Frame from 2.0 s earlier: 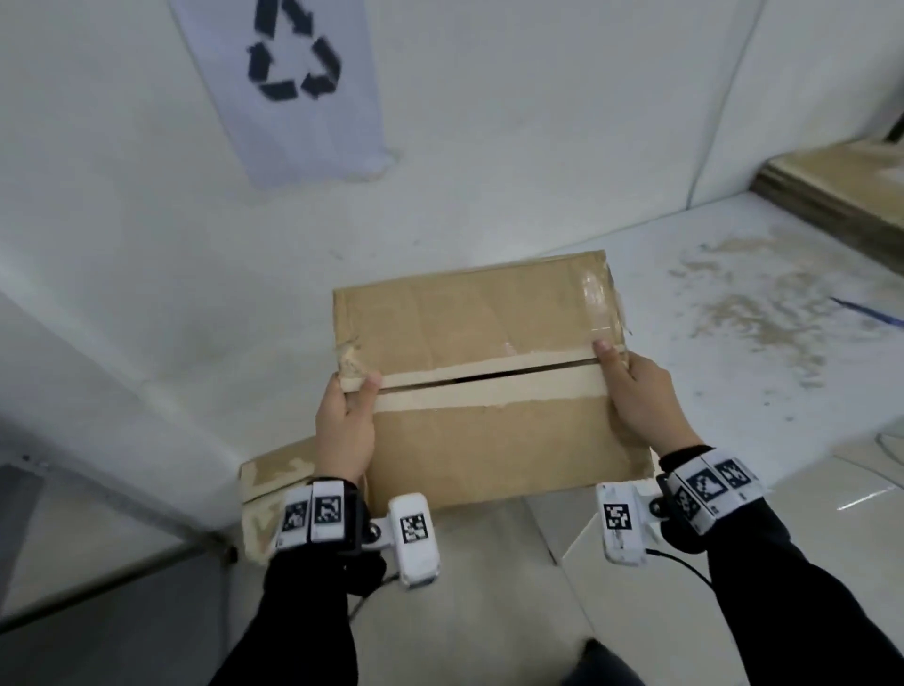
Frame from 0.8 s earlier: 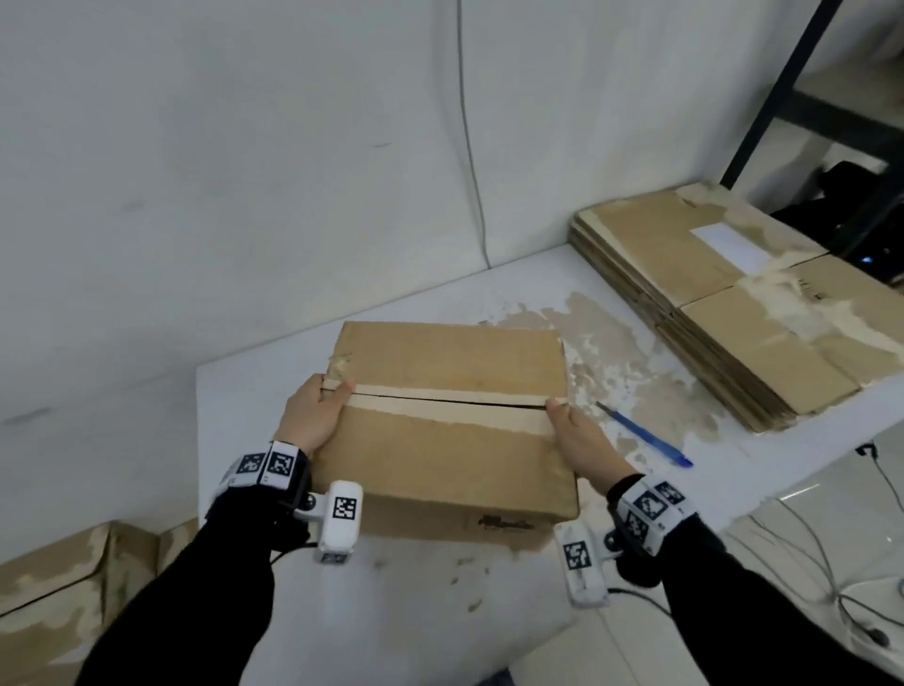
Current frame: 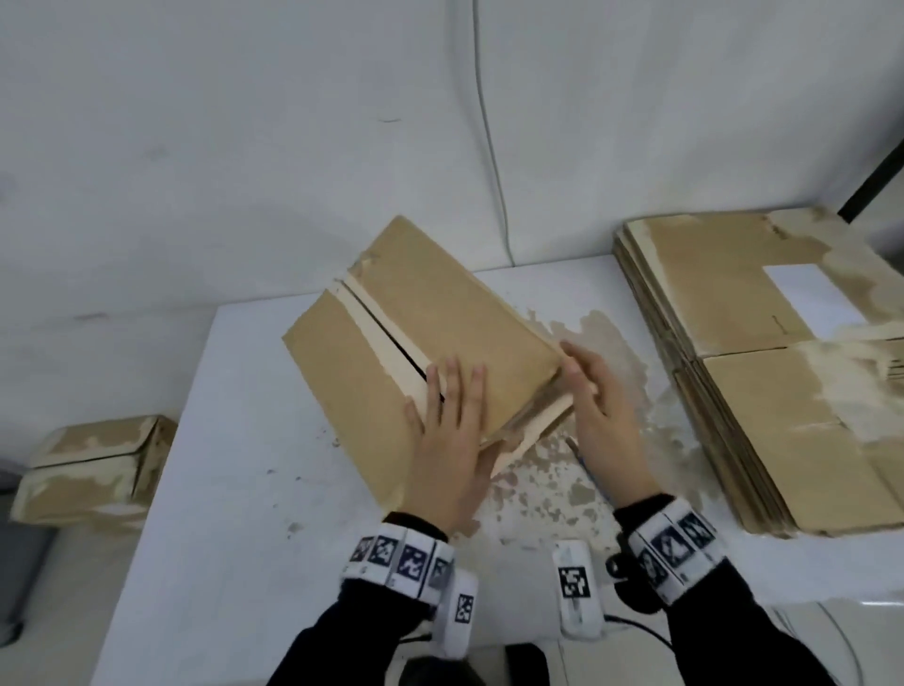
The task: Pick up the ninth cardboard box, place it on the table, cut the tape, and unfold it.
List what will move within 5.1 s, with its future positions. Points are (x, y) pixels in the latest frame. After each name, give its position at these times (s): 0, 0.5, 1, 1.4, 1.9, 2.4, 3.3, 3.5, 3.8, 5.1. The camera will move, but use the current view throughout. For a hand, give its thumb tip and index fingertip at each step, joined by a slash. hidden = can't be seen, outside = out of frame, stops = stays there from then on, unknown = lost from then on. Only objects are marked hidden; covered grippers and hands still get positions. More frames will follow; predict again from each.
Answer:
brown cardboard box with hazard label: (424, 361) (437, 375) (400, 423) (395, 422) (362, 425) (353, 427) (380, 419) (367, 425) (381, 430) (386, 429)
blue utility knife: (576, 453) (584, 461) (591, 469) (563, 380) (349, 328) (326, 326) (462, 507) (468, 512) stops
left hand: (510, 431)/(476, 359) (339, 477)/(277, 434) (369, 481)/(325, 453) (373, 496)/(335, 456) (329, 402)/(312, 348) (318, 406)/(309, 349) (334, 401)/(317, 350) (366, 474)/(391, 417) (367, 520)/(412, 443) (423, 417)/(413, 430)
right hand: (571, 360)/(571, 339) (489, 467)/(499, 385) (597, 490)/(617, 485) (581, 395)/(573, 411) (358, 326)/(353, 334) (331, 320)/(330, 323) (481, 524)/(456, 499) (491, 534)/(466, 506) (498, 531)/(471, 505) (503, 555)/(486, 512)

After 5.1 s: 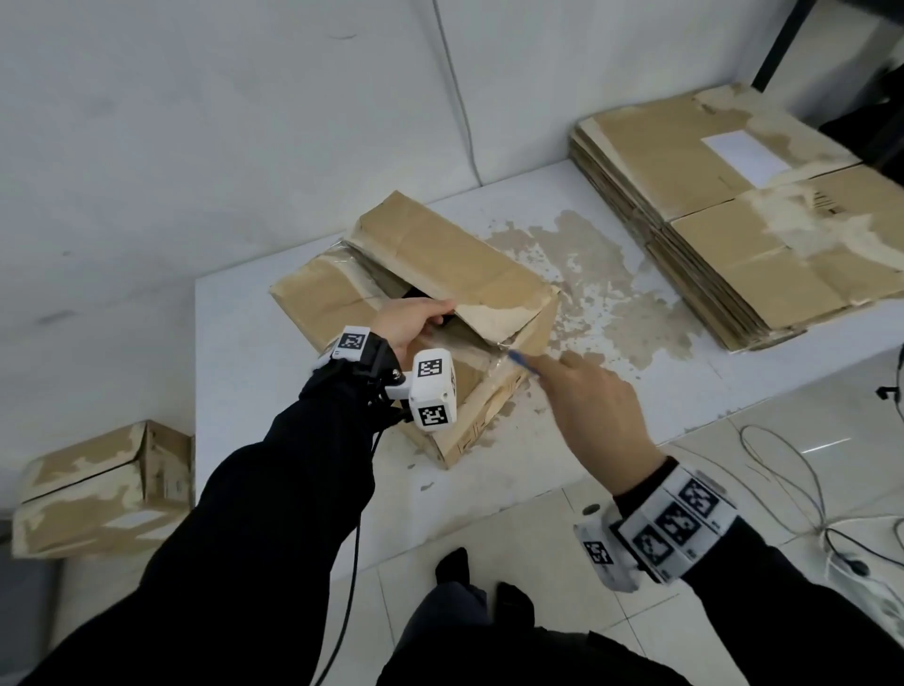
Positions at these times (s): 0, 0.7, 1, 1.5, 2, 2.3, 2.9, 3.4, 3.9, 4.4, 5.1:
brown cardboard box with hazard label: (424, 318) (442, 331) (427, 318) (388, 341) (400, 345) (400, 341) (398, 339) (412, 337) (419, 381) (390, 360) (395, 360)
blue utility knife: (521, 361) (569, 273) (547, 250) (509, 321) (559, 332) (541, 309) (513, 284) (580, 332) (591, 324) stops
left hand: (455, 300)/(449, 313) (389, 335)/(388, 328) (382, 308)/(371, 303) (453, 361)/(422, 337) (452, 355)/(429, 322) (443, 320)/(444, 337) (437, 301)/(441, 309) (438, 286)/(424, 319) (409, 450)/(392, 396) (422, 431)/(379, 431) (379, 425)/(333, 370)
right hand: (556, 388)/(533, 360) (588, 280)/(571, 303) (563, 257)/(553, 279) (533, 333)/(525, 346) (573, 320)/(563, 335) (555, 309)/(536, 308) (537, 304)/(531, 293) (608, 352)/(591, 339) (485, 348)/(455, 332) (426, 245)/(442, 236) (496, 317)/(531, 288)

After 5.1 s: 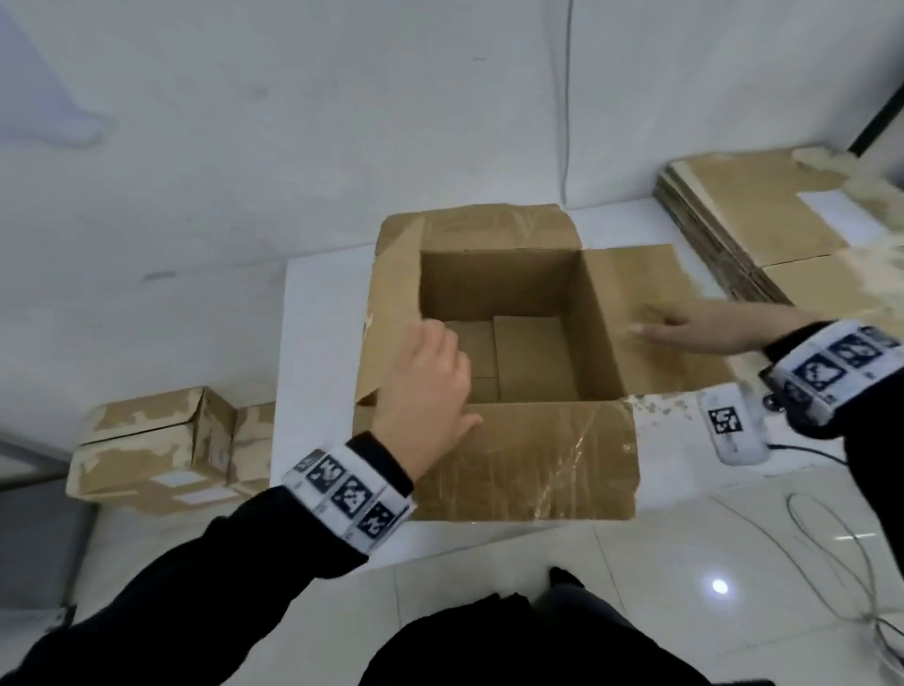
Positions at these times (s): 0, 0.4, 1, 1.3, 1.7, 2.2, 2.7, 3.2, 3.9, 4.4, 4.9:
brown cardboard box with hazard label: (506, 354) (478, 345) (436, 342) (464, 337) (507, 303) (592, 288) (549, 307) (500, 344) (492, 323) (468, 343) (464, 335)
left hand: (488, 412)/(448, 353) (379, 421)/(352, 355) (560, 280)/(521, 205) (546, 326)/(530, 265) (479, 368)/(491, 197) (601, 311)/(509, 307) (598, 341)/(510, 277) (577, 419)/(514, 335) (545, 334)/(503, 302) (507, 408)/(494, 367) (465, 310)/(458, 306)
right hand: (621, 325)/(637, 307) (604, 347)/(595, 347) (522, 448)/(558, 397) (646, 361)/(615, 376) (607, 243)/(582, 233) (549, 271)/(518, 267) (633, 310)/(598, 325) (538, 246)/(539, 253) (561, 345)/(558, 333) (507, 396)/(504, 368) (489, 316)/(496, 286)

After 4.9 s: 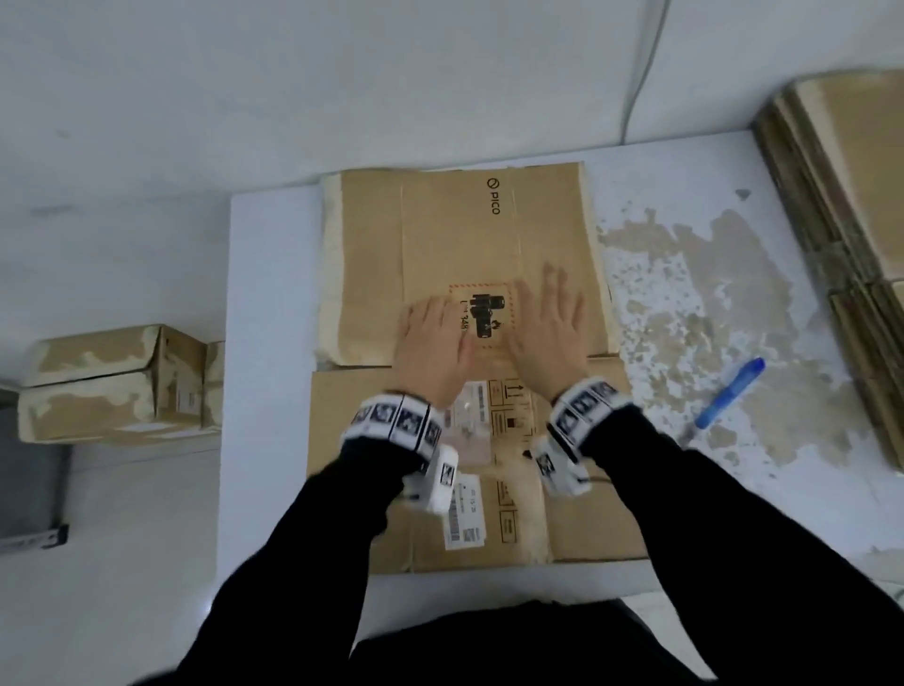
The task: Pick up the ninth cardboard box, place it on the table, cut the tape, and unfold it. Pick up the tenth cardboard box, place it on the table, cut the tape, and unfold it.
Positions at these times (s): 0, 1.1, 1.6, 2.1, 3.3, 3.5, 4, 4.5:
brown cardboard box with hazard label: (469, 368) (478, 406) (634, 374) outside outside outside stops
left hand: (473, 322)/(463, 305) (350, 379)/(324, 390) (459, 351)/(450, 390) outside/(879, 188) (894, 362)/(849, 352) (820, 566)/(837, 577) outside outside
right hand: (504, 321)/(518, 275) (620, 359)/(635, 353) (842, 318)/(833, 308) outside outside outside outside (516, 647)/(517, 644)

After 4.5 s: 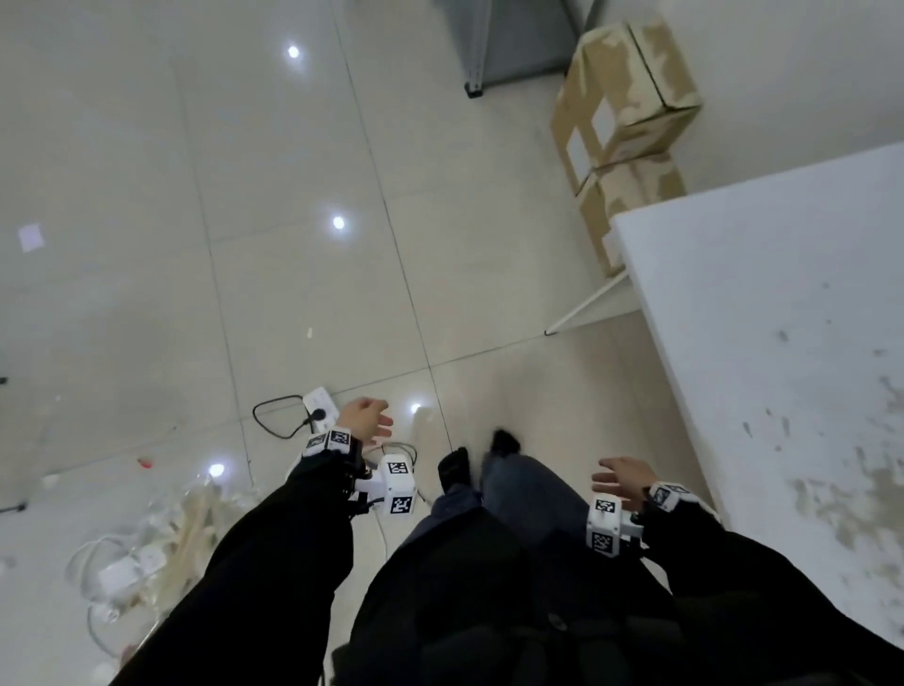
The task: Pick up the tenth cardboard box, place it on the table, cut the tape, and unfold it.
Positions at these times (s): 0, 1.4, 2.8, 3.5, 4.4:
brown cardboard box with torn pale patches: (624, 99) (624, 99) outside outside outside
left hand: (383, 405)/(387, 409) (540, 14)/(536, 19) outside outside outside
right hand: (602, 465)/(595, 466) (615, 128)/(607, 142) outside outside outside

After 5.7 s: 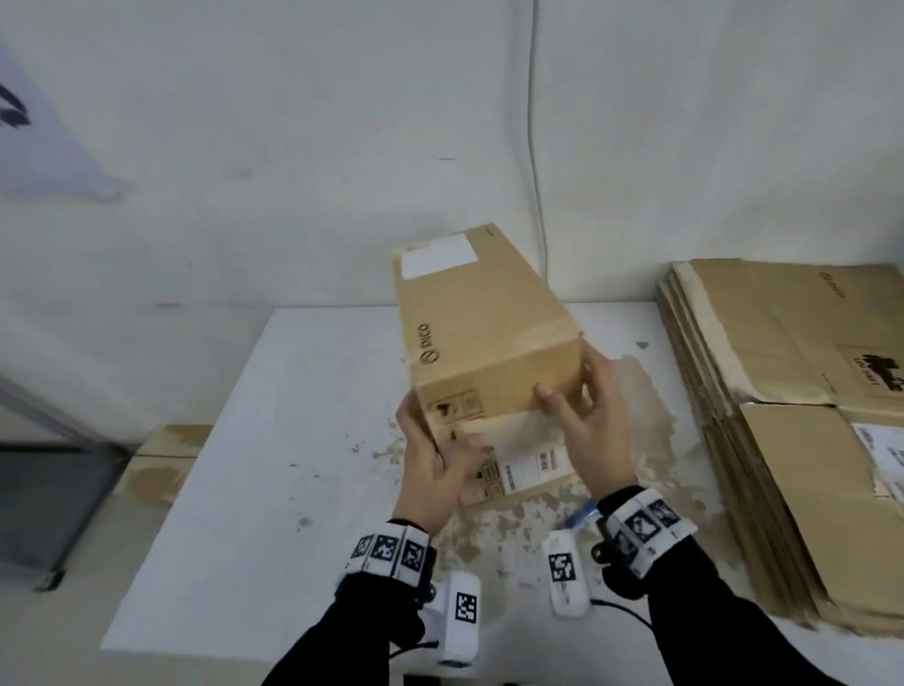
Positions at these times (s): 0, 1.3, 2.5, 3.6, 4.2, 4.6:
brown cardboard box with torn pale patches: (487, 361) (358, 408) (337, 407) (341, 404) (344, 407) (333, 405)
blue utility knife: (579, 515) (499, 343) (315, 320) (363, 450) (372, 490) (380, 502)
left hand: (474, 431)/(429, 382) (283, 425)/(276, 394) (319, 365)/(314, 329) (341, 409)/(371, 388) (338, 407)/(364, 397) (364, 458)/(367, 448)
right hand: (541, 384)/(566, 342) (511, 362)/(507, 378) (335, 314)/(340, 323) (390, 464)/(377, 437) (416, 501)/(396, 494) (408, 522)/(401, 488)

